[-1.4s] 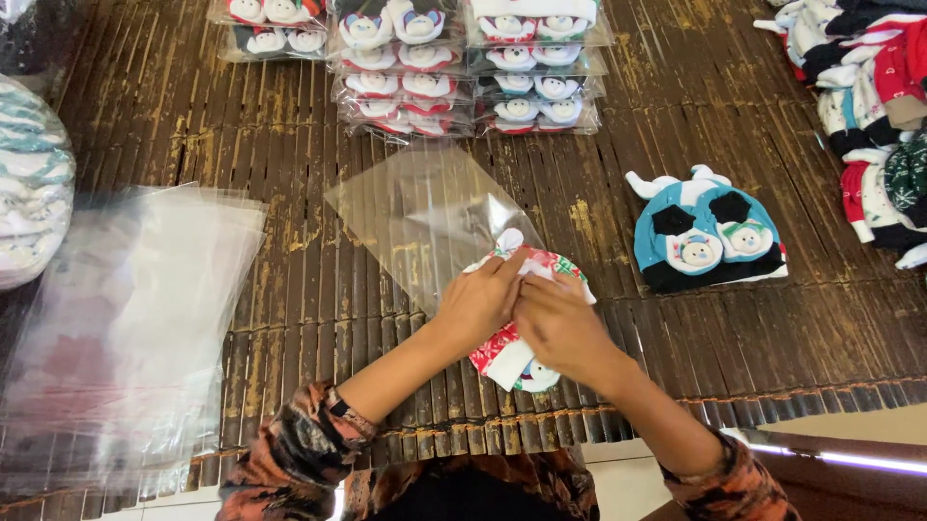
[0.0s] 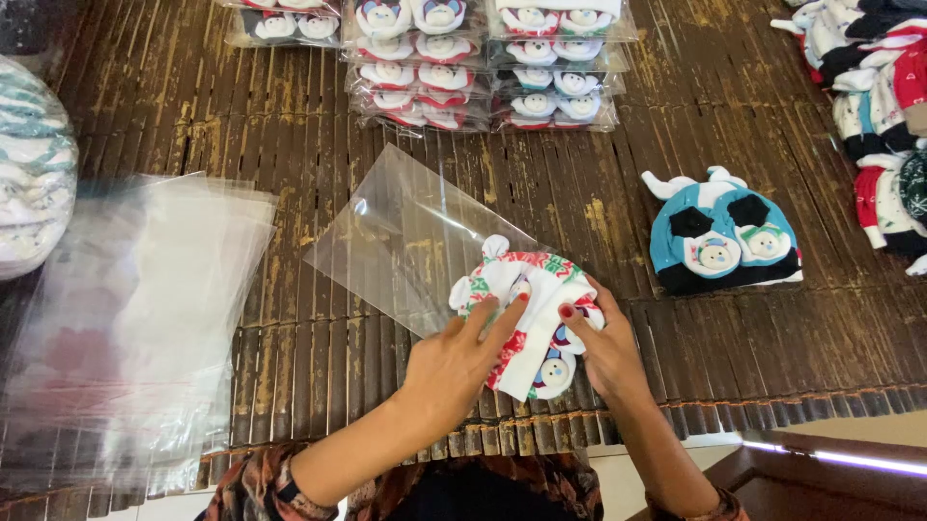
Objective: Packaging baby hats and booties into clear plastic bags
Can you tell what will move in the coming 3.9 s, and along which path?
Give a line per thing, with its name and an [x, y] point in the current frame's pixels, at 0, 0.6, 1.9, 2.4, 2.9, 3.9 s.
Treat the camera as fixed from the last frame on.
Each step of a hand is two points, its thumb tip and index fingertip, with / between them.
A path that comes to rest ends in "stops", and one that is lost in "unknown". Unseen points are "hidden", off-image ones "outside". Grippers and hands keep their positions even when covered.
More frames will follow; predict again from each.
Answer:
red, green and white baby hat with booties: [527, 316] [525, 315] [518, 287] [518, 262] [516, 250] [513, 251]
clear plastic bag: [420, 246] [427, 245] [437, 231] [448, 207] [446, 211] [455, 218]
left hand: [468, 359]/[515, 297] [515, 357]/[512, 324] [548, 299]/[559, 254] [525, 298]/[522, 244] [524, 258]/[522, 219] [557, 285]/[562, 239]
right hand: [567, 311]/[576, 281] [550, 320]/[560, 296] [549, 288]/[564, 261] [532, 278]/[547, 255] [532, 269]/[548, 247] [547, 276]/[553, 246]

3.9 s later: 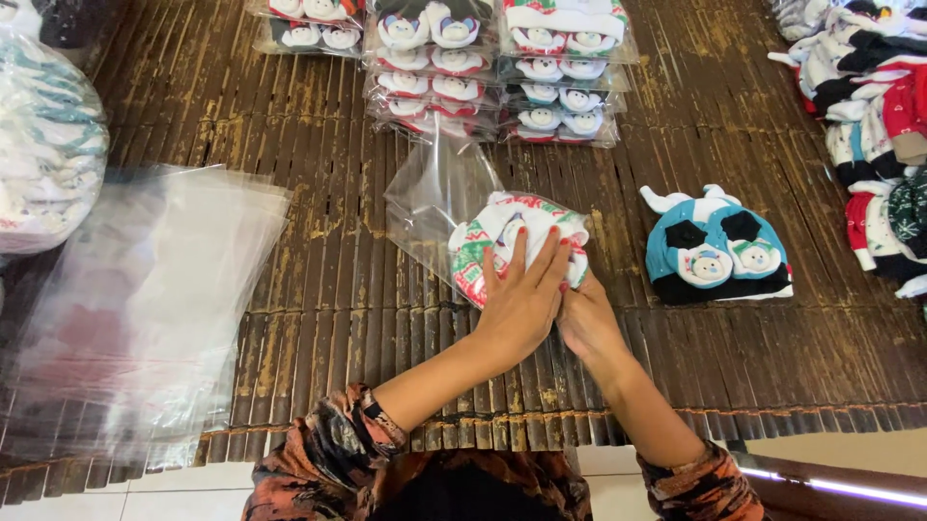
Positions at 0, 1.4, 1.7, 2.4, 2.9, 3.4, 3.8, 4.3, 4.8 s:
red, green and white baby hat with booties: [517, 252] [496, 250] [490, 251] [493, 252] [489, 251] [495, 223] [485, 247] [486, 249] [475, 248]
clear plastic bag: [463, 217] [500, 257] [498, 278] [499, 283] [495, 280] [498, 245] [485, 249] [484, 249] [471, 249]
left hand: [558, 287]/[565, 243] [562, 336]/[587, 295] [546, 391]/[573, 357] [440, 304]/[419, 264] [430, 304]/[427, 307] [434, 250]/[431, 247] [417, 302]/[417, 303] [432, 280]/[427, 283] [428, 288]/[423, 273]
right hand: [549, 279]/[556, 250] [532, 390]/[529, 375] [572, 444]/[553, 444] [577, 281]/[570, 288] [572, 289]/[567, 302] [580, 234]/[576, 241] [559, 299]/[556, 302] [557, 273]/[557, 280] [537, 260]/[548, 237]

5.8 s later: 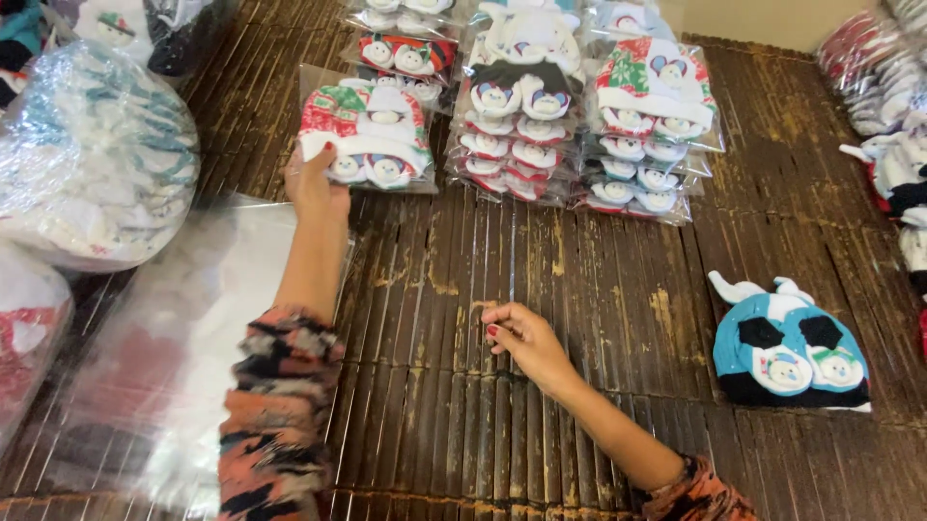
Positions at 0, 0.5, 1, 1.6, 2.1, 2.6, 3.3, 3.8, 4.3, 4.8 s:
red, green and white baby hat with booties: [365, 133] [398, 138] [402, 137] [415, 159] stops
clear plastic bag: [366, 130] [400, 140] [402, 139] [413, 160] stops
blue and white baby hat with black brim: [788, 347] [788, 347] [788, 347] [790, 340] [745, 292] [585, 342] [583, 342] stops
blue baby bootie with bear face: [776, 360] [776, 360] [776, 360] [767, 346] [768, 298] [548, 366] [545, 359] [544, 359] [577, 337] [627, 329]
blue baby bootie with bear face: [831, 356] [831, 356] [831, 356] [837, 347] [797, 304] [614, 356] [614, 361] [681, 352] [704, 365] [704, 365]
left hand: [331, 144]/[303, 138] [376, 146]/[346, 142] [427, 172]/[420, 143] [560, 356]/[582, 327] [590, 344]/[592, 347] [570, 364]/[564, 308] [548, 342]/[540, 321] [543, 331]/[535, 328] [558, 344]/[548, 346] [552, 370]/[549, 368]
right hand: [492, 327]/[485, 319] [491, 321]/[483, 314] [511, 326]/[504, 319] [768, 389]/[778, 337] [779, 318]/[797, 308] [652, 326]/[646, 320] [615, 341]/[616, 333] [670, 336]/[697, 308] [608, 346]/[597, 332] [665, 330]/[654, 326]

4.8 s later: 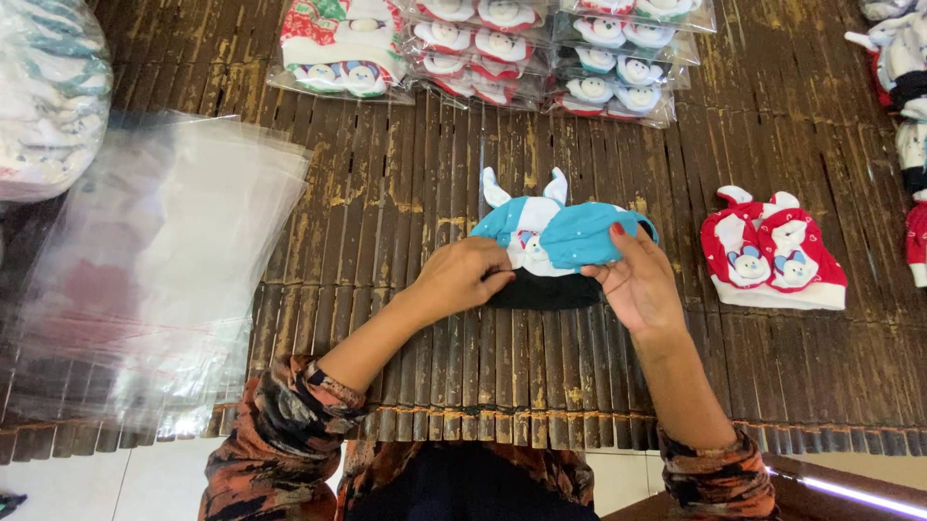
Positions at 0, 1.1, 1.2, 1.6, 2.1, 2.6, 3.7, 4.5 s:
blue baby bootie with bear face: [585, 236] [509, 289] [509, 288] [499, 294] [498, 298] [499, 303] [528, 301] [528, 301]
blue baby bootie with bear face: [647, 230] [647, 230] [647, 230] [647, 230] [647, 230] [647, 230] [657, 257] [559, 298]
left hand: [503, 278]/[501, 276] [494, 239]/[491, 218] [505, 249]/[502, 220] [505, 258]/[510, 242] [503, 258]/[512, 243] [481, 239]/[507, 237] [537, 258]/[539, 253] [537, 273]/[542, 273]
right hand: [619, 231]/[609, 228] [540, 303]/[537, 275] [543, 302]/[538, 283] [507, 302]/[499, 285] [519, 307]/[507, 299] [518, 314]/[507, 307] [637, 264]/[651, 240] [555, 313]/[551, 286]

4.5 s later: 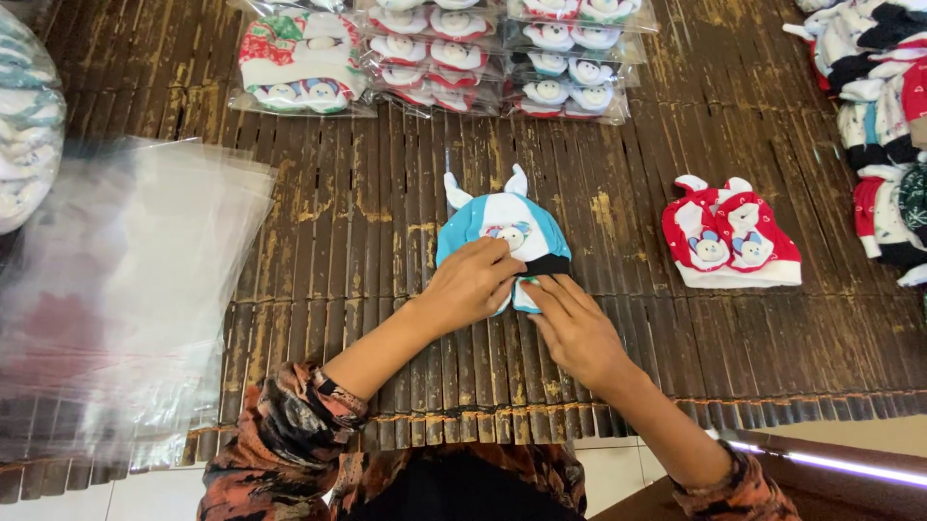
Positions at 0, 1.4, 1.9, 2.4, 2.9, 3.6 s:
blue baby bootie with bear face: [501, 302] [501, 302] [501, 302] [490, 296] [476, 298] [485, 300]
blue baby bootie with bear face: [530, 295] [540, 297] [540, 297] [560, 287] [550, 291] [540, 298]
left hand: [509, 273]/[514, 272] [511, 281]/[527, 271] [489, 280]/[493, 276] [464, 304]/[468, 277] [457, 292]/[468, 278] [481, 311]/[484, 292]
right hand: [530, 311]/[524, 285] [591, 285]/[583, 281] [552, 286]/[545, 282] [492, 319]/[493, 296] [485, 317]/[488, 307] [575, 269]/[565, 265]

